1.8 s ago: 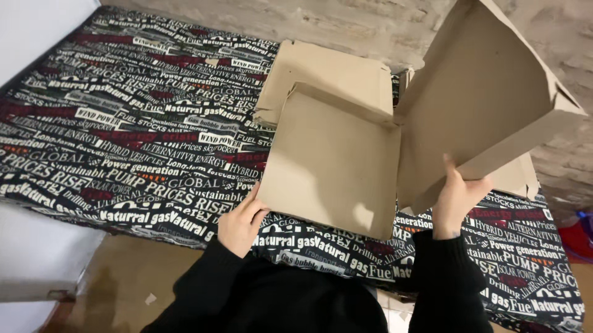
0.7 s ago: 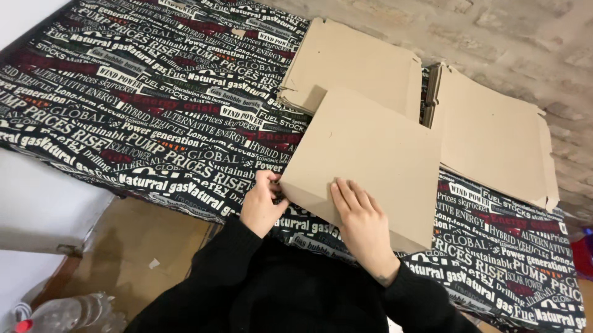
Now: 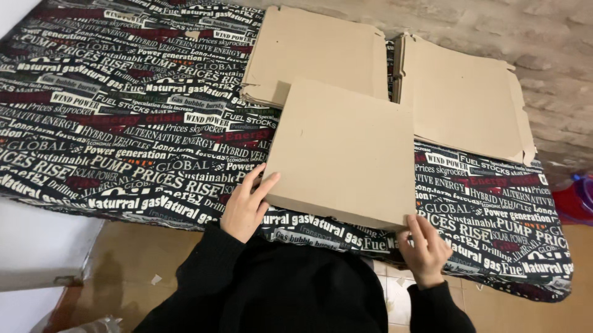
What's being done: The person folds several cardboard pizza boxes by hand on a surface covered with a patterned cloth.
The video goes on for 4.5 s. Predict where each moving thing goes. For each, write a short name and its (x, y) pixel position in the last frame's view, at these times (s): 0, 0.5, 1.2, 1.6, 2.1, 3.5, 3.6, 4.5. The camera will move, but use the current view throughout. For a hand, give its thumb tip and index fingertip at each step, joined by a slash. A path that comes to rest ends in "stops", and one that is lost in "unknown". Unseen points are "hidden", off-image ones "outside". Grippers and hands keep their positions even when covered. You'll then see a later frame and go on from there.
brown cardboard pizza box lid: (345, 151) (359, 151) (165, 108) (136, 28) (162, 8) (188, 22) stops
brown cardboard pizza box base: (317, 57) (317, 57) (317, 57) (317, 57) (317, 57) (317, 57) (333, 56) outside
left hand: (260, 199)/(276, 175) (288, 194)/(271, 159) (204, 168)/(173, 155) (152, 59)/(134, 70) (149, 41)/(146, 60) (339, 118)/(329, 89) (339, 119)/(331, 90) outside
right hand: (412, 222)/(409, 216) (390, 236)/(400, 216) (276, 212)/(289, 179) (356, 180)/(369, 156) (398, 152)/(405, 135) (382, 116)/(390, 104) (389, 106)/(391, 100) (364, 114)/(370, 85)

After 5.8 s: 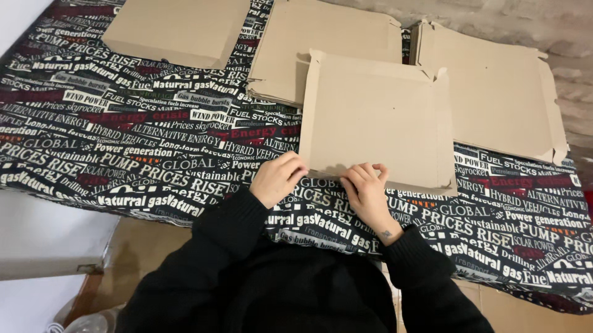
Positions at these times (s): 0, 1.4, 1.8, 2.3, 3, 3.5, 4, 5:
brown cardboard pizza box base: (378, 122) (393, 152) (380, 150) (378, 146) (384, 137) (392, 167) (374, 150) (373, 133)
left hand: (306, 171)/(302, 171) (311, 168)/(338, 150) (299, 195)/(302, 194) (300, 184)/(299, 183) (308, 164)/(300, 175) (305, 127)/(320, 104) (303, 197)/(305, 197) (303, 179)/(295, 178)
right hand: (343, 177)/(343, 181) (323, 160)/(321, 163) (318, 225)/(324, 198) (326, 193)/(327, 195) (415, 212)/(416, 213) (342, 208)/(342, 219) (317, 225)/(321, 198) (390, 200)/(394, 200)

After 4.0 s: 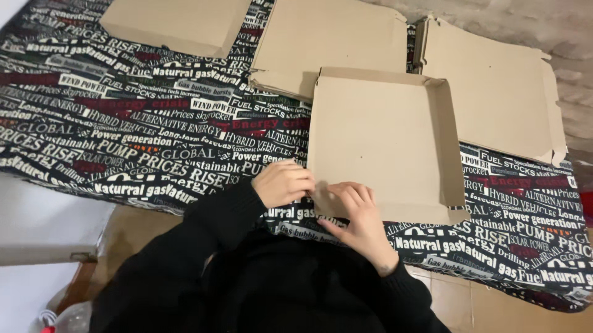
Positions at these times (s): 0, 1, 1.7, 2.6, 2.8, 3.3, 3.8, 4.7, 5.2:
brown cardboard pizza box base: (382, 146) (381, 129) (387, 147) (374, 136) (374, 137) (375, 137) (343, 139) (332, 21) (327, 23)
left hand: (307, 192)/(310, 191) (308, 173)/(301, 172) (313, 137)/(320, 106) (314, 194)/(306, 192) (304, 186)/(297, 187) (304, 183)/(308, 184) (278, 191)/(271, 188) (280, 57)/(274, 31) (298, 124)/(289, 83)
right hand: (323, 219)/(328, 192) (395, 197)/(399, 197) (346, 203)/(351, 210) (341, 203)/(344, 203) (338, 204)/(341, 201) (346, 202)/(351, 203) (413, 188)/(423, 175) (424, 130)/(434, 117) (427, 137)/(433, 119)

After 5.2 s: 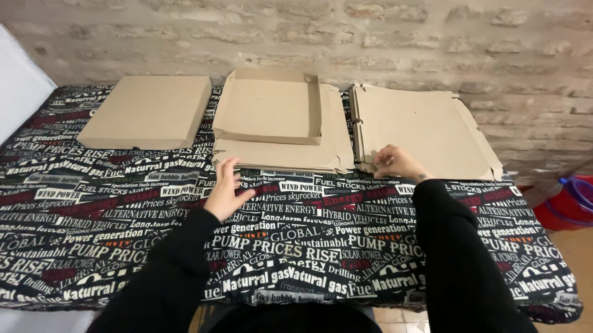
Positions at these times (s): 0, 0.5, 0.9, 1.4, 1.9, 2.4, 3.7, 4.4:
brown cardboard pizza box lid: (422, 131) (424, 130) (432, 113) (497, 70) (345, 185) (320, 187) (319, 187) (342, 227)
left hand: (254, 192)/(240, 160) (248, 212)/(243, 184) (248, 213)/(246, 186) (272, 215)/(263, 182) (280, 248)/(292, 244) (251, 261)/(264, 264) (260, 257)/(258, 248) (261, 222)/(273, 208)
right hand: (375, 179)/(376, 163) (393, 172)/(391, 160) (455, 136)/(455, 129) (522, 143)/(557, 136) (384, 227)/(367, 227) (311, 267)/(310, 256) (331, 259)/(334, 251) (290, 283)/(296, 292)

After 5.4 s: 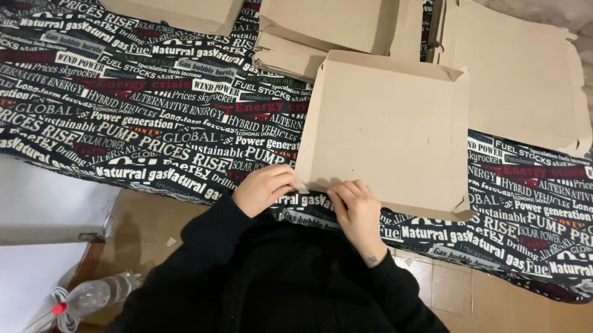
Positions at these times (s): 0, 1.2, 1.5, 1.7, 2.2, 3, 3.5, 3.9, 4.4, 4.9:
brown cardboard pizza box lid: (386, 134) (389, 134) (403, 135) (389, 140) (396, 127) (391, 126) (391, 129) (385, 130) (389, 123) (402, 123)
left hand: (294, 187)/(292, 187) (296, 179)/(299, 186) (292, 118)/(296, 111) (306, 78)/(309, 80) (312, 171)/(313, 173) (306, 174)/(299, 173) (315, 174)/(308, 172) (280, 166)/(298, 171) (287, 165)/(300, 174) (328, 59)/(339, 53)
right hand: (330, 190)/(329, 195) (463, 195)/(478, 185) (437, 204)/(453, 195) (392, 220)/(393, 215) (359, 193)/(366, 186) (356, 185)/(358, 183) (350, 193)/(350, 190) (478, 205)/(454, 183) (437, 226)/(433, 211) (387, 198)/(387, 194)

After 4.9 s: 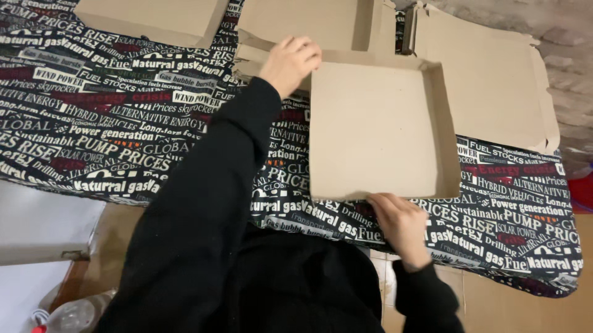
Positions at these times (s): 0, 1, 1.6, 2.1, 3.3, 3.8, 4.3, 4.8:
brown cardboard pizza box base: (306, 17) (306, 17) (306, 17) (306, 17) (313, 115) (308, 118) (281, 170) hidden
brown cardboard pizza box lid: (380, 128) (370, 128) (375, 130) (382, 136) (502, 115) (428, 61) (303, 107) (308, 112)
left hand: (307, 69)/(317, 63) (295, 177)/(290, 177) (305, 180)/(302, 179) (313, 199)/(304, 194) (271, 176)/(264, 174) (257, 180)/(241, 183) (257, 179)/(250, 160) (241, 177)/(235, 137)
right hand: (369, 201)/(369, 197) (333, 189)/(332, 190) (338, 191)/(334, 186) (359, 230)/(341, 218) (486, 178)/(516, 193) (409, 114)/(419, 98) (304, 154)/(283, 122) (307, 182)/(291, 162)

